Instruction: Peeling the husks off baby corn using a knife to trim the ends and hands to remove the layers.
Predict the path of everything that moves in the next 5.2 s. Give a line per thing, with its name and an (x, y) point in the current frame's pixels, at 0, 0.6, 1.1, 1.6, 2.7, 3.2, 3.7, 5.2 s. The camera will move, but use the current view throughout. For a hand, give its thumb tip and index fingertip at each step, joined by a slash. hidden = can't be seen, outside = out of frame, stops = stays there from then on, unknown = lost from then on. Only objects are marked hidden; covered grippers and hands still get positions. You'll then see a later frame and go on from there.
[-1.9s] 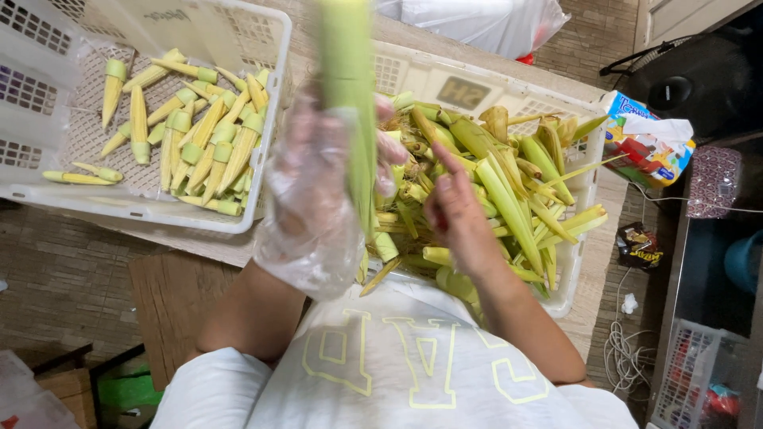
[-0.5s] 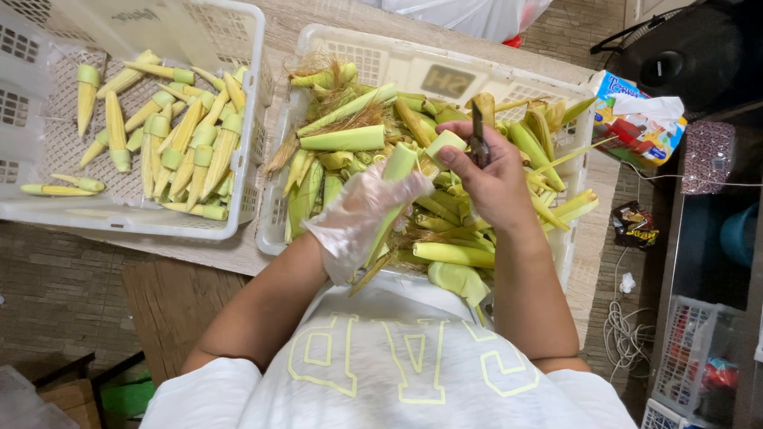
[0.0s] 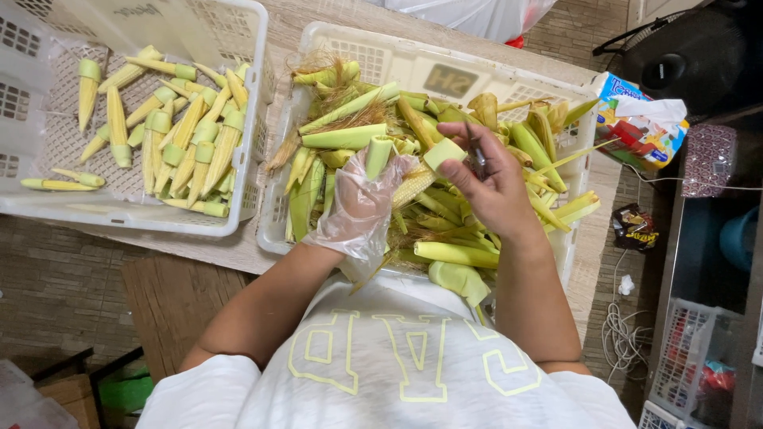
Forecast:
small knife with red handle: (475, 153) (514, 161) (603, 165) (618, 163) (564, 172) (471, 107) (521, 86) (434, 204)
baby corn ear: (421, 175) (442, 186) (509, 160) (523, 163) (494, 142) (259, 130) (222, 172) (222, 172)
baby corn ear: hidden hidden hidden hidden hidden hidden (469, 89) (411, 193)
left hand: (404, 161)/(399, 158) (396, 161)/(397, 162) (398, 117)/(392, 76) (473, 178)/(463, 172) (388, 206)/(362, 200) (288, 139)/(249, 137) (316, 148)/(306, 122) (417, 199)/(399, 190)
right hand: (442, 164)/(445, 133) (471, 171)/(475, 152) (549, 172)/(562, 142) (563, 166)/(573, 139) (513, 171)/(528, 160) (446, 129)/(447, 108) (479, 90)/(490, 68) (447, 210)/(434, 160)

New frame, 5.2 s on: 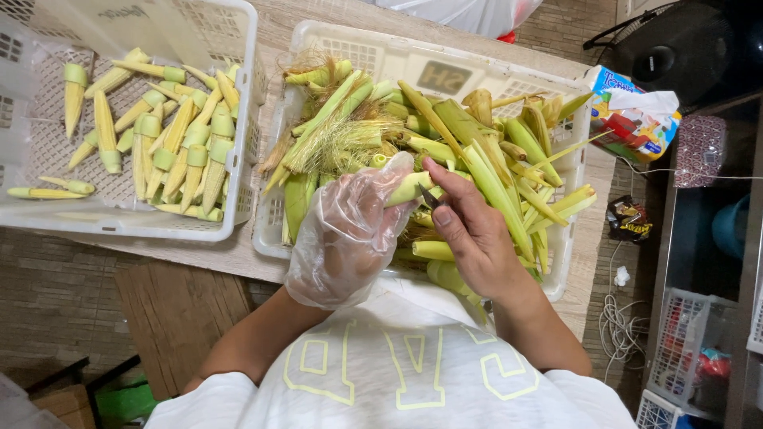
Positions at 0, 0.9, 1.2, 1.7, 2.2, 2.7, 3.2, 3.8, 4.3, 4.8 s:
small knife with red handle: (429, 199) (494, 146) (510, 133) (431, 182) (443, 175) (452, 192) (494, 164) (418, 198) (414, 195) (431, 194)
baby corn ear: (405, 188) (402, 199) (359, 192) (386, 199) (383, 198) (387, 194) (379, 195) (389, 181) (395, 182) (395, 177)
left hand: (412, 195)/(393, 186) (413, 200)/(405, 184) (339, 173)/(366, 129) (373, 172)/(380, 149) (394, 169)/(405, 140) (393, 168)/(390, 146) (372, 163)/(384, 148) (406, 207)/(385, 170) (402, 204)/(388, 172) (388, 193)/(383, 162)
right hand: (443, 205)/(428, 155) (448, 170)/(443, 159) (512, 140)/(516, 126) (383, 205)/(402, 181) (416, 183)/(417, 182) (409, 193)/(419, 173) (446, 165)/(464, 167) (435, 202)/(428, 151) (428, 201)/(430, 153) (440, 197)/(436, 143)

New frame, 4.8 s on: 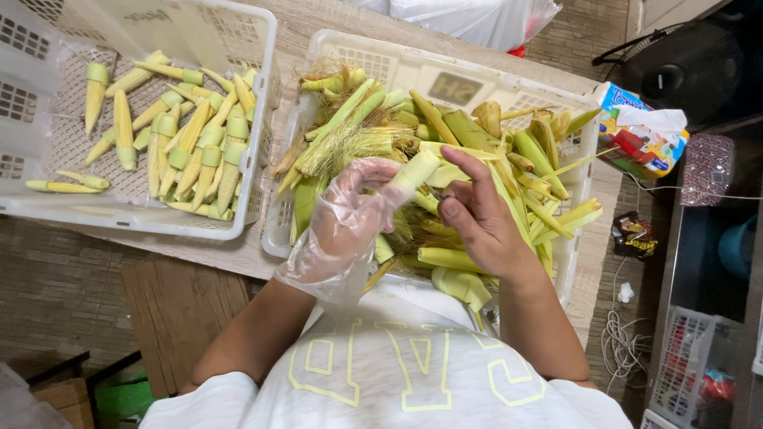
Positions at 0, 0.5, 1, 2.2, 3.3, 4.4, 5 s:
small knife with red handle: (440, 200) (424, 196) (439, 196) (429, 201) (478, 155) (474, 169) (491, 179)
baby corn ear: (405, 182) (401, 184) (404, 192) (399, 165) (428, 179) (422, 202) (428, 224)
left hand: (398, 198)/(393, 168) (413, 209)/(395, 174) (393, 202)/(410, 179) (389, 183)/(405, 154) (423, 200)/(431, 174) (396, 192)/(373, 176) (365, 166)/(351, 162)
right hand: (449, 203)/(446, 151) (438, 204)/(442, 155) (452, 202)/(447, 148) (439, 186)/(416, 161) (437, 170)/(444, 151) (443, 185)/(440, 175) (466, 194)/(452, 177)

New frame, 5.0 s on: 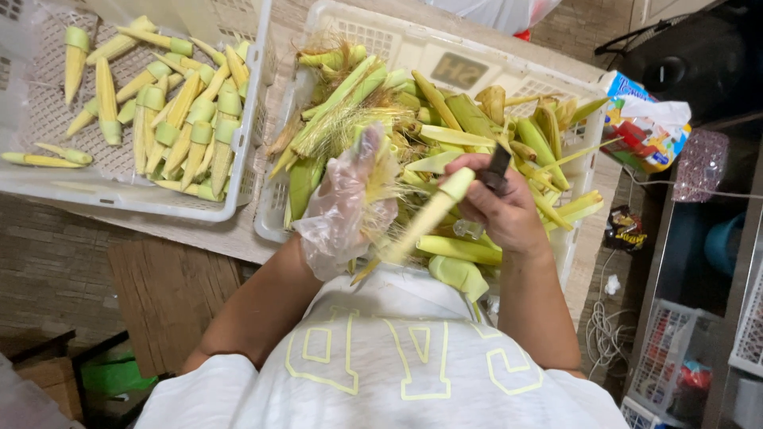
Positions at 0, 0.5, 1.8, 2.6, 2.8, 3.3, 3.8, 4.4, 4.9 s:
small knife with red handle: (496, 170) (569, 164) (497, 206) (489, 82) (448, 102) (521, 93) (491, 175) (481, 190) (503, 184)
baby corn ear: (432, 214) (491, 173) (438, 183) (162, 104) stops
baby corn ear: hidden hidden hidden hidden hidden (456, 117) (435, 180) (421, 198) (421, 210)
left hand: (366, 151)/(352, 147) (438, 215)/(450, 160) (432, 198)/(422, 151) (243, 143)/(203, 123) (290, 143)/(260, 122) (412, 153)/(389, 139) (447, 204)/(443, 173) (433, 234)/(430, 178) (430, 221)/(434, 197)
right hand: (470, 185)/(456, 166) (535, 166)/(528, 146) (454, 213)/(467, 195) (494, 115)/(495, 98) (448, 125)/(446, 106) (474, 130)/(479, 89) (444, 188)/(461, 171) (437, 201)/(448, 179) (475, 188)/(475, 171)

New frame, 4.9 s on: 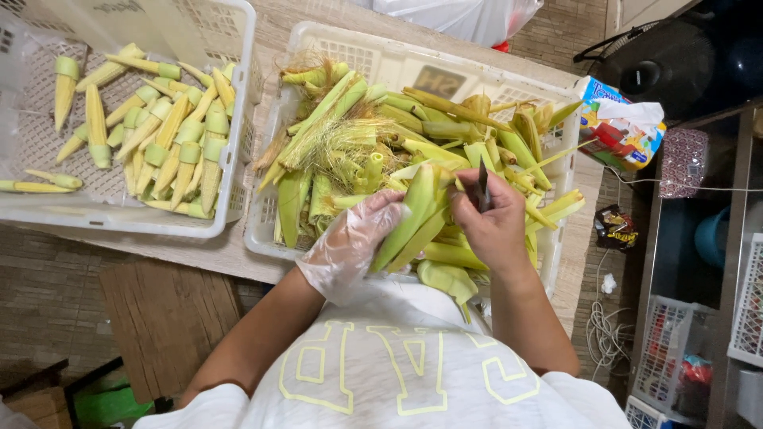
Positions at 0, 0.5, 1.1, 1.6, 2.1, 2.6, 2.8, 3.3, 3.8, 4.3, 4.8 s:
small knife with red handle: (483, 188) (512, 166) (417, 213) (415, 190) (493, 177) (449, 195) (452, 191) (459, 193) (464, 184) (488, 193) (503, 177)
baby corn ear: (405, 218) (407, 196) (392, 211) (398, 210) (390, 210) (396, 199) (404, 204) (403, 204) (385, 207) (397, 220) (383, 206)
left hand: (414, 229)/(417, 204) (406, 227)/(411, 199) (398, 224)/(392, 190) (408, 217)/(390, 189) (393, 234)/(406, 200) (400, 218)/(409, 184) (411, 231)/(412, 184) (403, 234)/(399, 179) (392, 201)/(386, 166) (392, 204)/(395, 180) (381, 196)/(392, 177)
right hand: (457, 194)/(456, 178) (491, 168)/(519, 124) (431, 222)/(418, 183) (425, 197)/(423, 185) (468, 177)/(491, 142) (407, 201)/(415, 187) (408, 208)/(427, 195) (422, 201)/(426, 197) (432, 195)/(433, 196) (460, 201)/(459, 197) (481, 189)/(474, 181)

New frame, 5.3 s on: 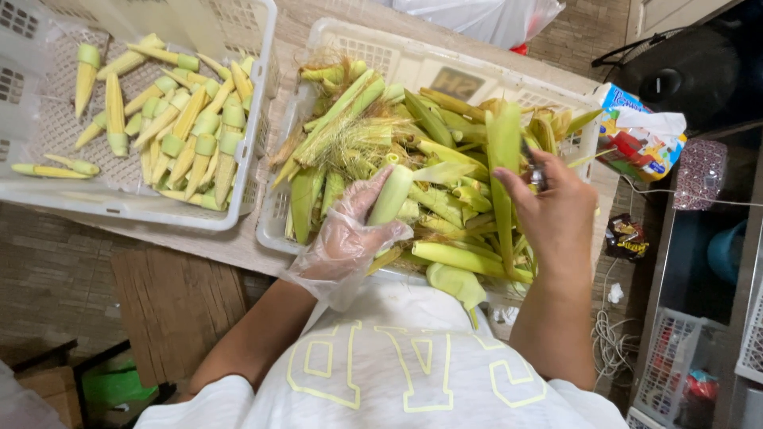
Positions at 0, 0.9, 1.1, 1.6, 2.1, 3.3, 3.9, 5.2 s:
small knife with red handle: (534, 169) (422, 204) (421, 208) (424, 207) (424, 205) (434, 216) (428, 218) (475, 165)
baby corn ear: (390, 198) (401, 192) (408, 200) (396, 189) (396, 190) (419, 204) (394, 176) (423, 186)
left hand: (406, 226)/(394, 177) (405, 216)/(388, 179) (403, 215)/(399, 185) (404, 219)/(388, 173) (403, 217)/(386, 173) (409, 229)/(415, 203) (386, 190)/(391, 157) (412, 201)/(432, 188)
right hand: (513, 169)/(528, 153) (436, 214)/(447, 162) (431, 217)/(447, 165) (438, 214)/(438, 160) (436, 212)/(438, 161) (448, 219)/(448, 153) (439, 198)/(413, 169) (436, 181)/(435, 166)

